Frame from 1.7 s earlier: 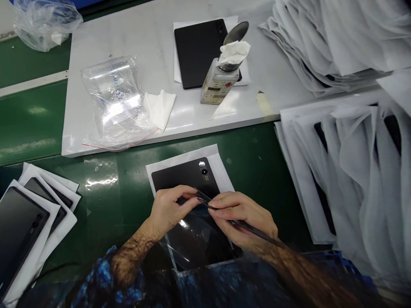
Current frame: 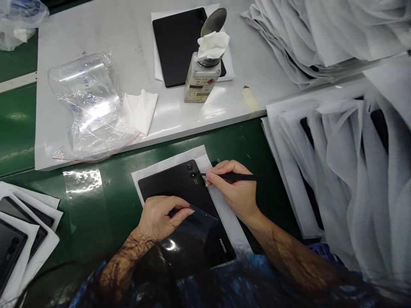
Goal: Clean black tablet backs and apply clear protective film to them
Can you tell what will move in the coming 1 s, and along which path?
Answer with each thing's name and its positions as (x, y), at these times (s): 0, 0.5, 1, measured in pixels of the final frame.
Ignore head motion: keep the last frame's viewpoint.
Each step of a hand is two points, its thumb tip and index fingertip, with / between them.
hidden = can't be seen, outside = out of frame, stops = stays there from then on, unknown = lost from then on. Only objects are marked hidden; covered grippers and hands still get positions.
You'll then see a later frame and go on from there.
black tweezers: (232, 176) (215, 194) (222, 185)
right hand: (201, 170)/(213, 178) (205, 180)/(186, 179) (212, 173)/(192, 165)

